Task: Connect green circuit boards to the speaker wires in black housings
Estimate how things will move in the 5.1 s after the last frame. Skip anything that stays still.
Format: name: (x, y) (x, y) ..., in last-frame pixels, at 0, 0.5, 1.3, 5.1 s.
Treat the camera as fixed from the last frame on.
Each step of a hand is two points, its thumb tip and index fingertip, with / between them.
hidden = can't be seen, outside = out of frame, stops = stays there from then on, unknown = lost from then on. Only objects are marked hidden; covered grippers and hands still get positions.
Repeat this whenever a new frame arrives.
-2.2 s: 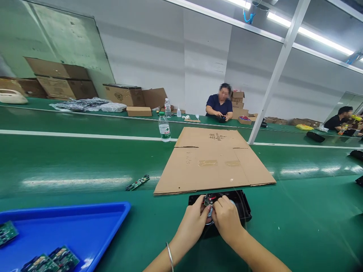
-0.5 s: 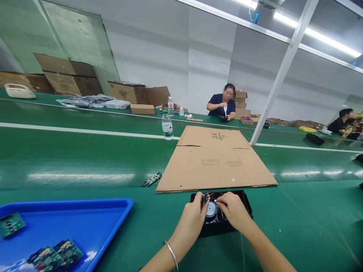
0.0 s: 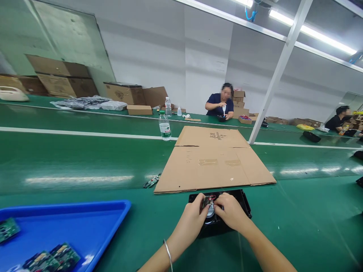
green circuit board: (152, 181) (152, 181) (152, 181) (176, 173)
left hand: (208, 204)/(207, 209) (209, 206)/(208, 209) (208, 202)/(210, 207) (176, 178)/(178, 179)
right hand: (215, 205)/(215, 213) (215, 205)/(216, 212) (213, 204)/(212, 201) (226, 157)/(228, 149)

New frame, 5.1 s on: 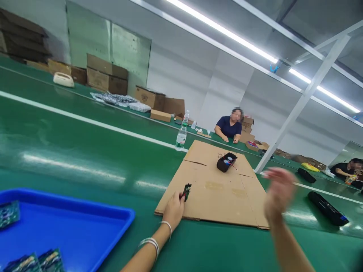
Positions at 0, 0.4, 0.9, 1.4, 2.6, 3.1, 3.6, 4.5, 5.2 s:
black speaker housing: (226, 162) (226, 161) (214, 181) (223, 227) (238, 257) (238, 257) (238, 257) (238, 257) (230, 253)
green circuit board: (187, 192) (187, 192) (180, 187) (183, 193) (216, 226) (226, 228) (230, 232) (234, 229) (225, 241)
left hand: (183, 196)/(185, 199) (183, 198)/(184, 201) (181, 191)/(179, 195) (185, 194)/(179, 199) (215, 241)/(215, 221) (220, 228)/(218, 216) (226, 236)/(225, 222) (223, 234)/(224, 222) (220, 249)/(217, 226)
right hand: (235, 184)/(238, 176) (218, 173)/(219, 169) (220, 183)/(215, 180) (216, 234)/(220, 236) (224, 228)/(219, 225) (221, 230)/(217, 235) (224, 234)/(219, 241) (227, 235)/(219, 237) (235, 230)/(226, 229)

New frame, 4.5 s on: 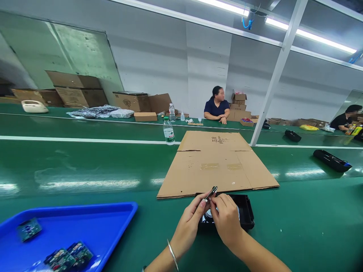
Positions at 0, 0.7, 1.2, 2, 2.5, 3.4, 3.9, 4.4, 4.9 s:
green circuit board: (210, 195) (202, 205) (209, 207) (206, 203) (208, 202) (208, 204) (206, 201) stops
left hand: (206, 201)/(212, 192) (205, 212)/(206, 196) (214, 212)/(211, 202) (212, 208)/(211, 196) (211, 208)/(212, 196) (210, 208)/(214, 198) (209, 207)/(212, 197) (208, 205)/(210, 195) (207, 206)/(208, 196)
right hand: (213, 201)/(208, 203) (223, 195)/(216, 197) (230, 224)/(226, 222) (216, 209)/(213, 212) (216, 209)/(216, 214) (215, 207)/(212, 204) (214, 208)/(213, 204) (221, 202)/(220, 199) (218, 208)/(212, 207)

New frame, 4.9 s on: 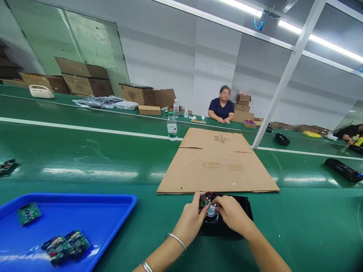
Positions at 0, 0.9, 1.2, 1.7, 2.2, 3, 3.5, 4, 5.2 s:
black speaker housing: (224, 216) (224, 216) (224, 216) (224, 216) (224, 216) (266, 218) (324, 215) (324, 215) hidden
left hand: (207, 205)/(209, 196) (210, 206)/(211, 198) (212, 207)/(212, 200) (209, 205)/(214, 201) (211, 206)/(214, 200) (201, 194)/(203, 190) (191, 198)/(194, 188) (190, 198)/(193, 187) (197, 197)/(195, 187)
right hand: (218, 209)/(212, 207) (219, 204)/(216, 208) (220, 207)/(216, 211) (214, 207)/(213, 204) (217, 209)/(215, 204) (275, 236)/(263, 200) (258, 189)/(258, 178) (225, 184)/(224, 180) (225, 183)/(225, 180)

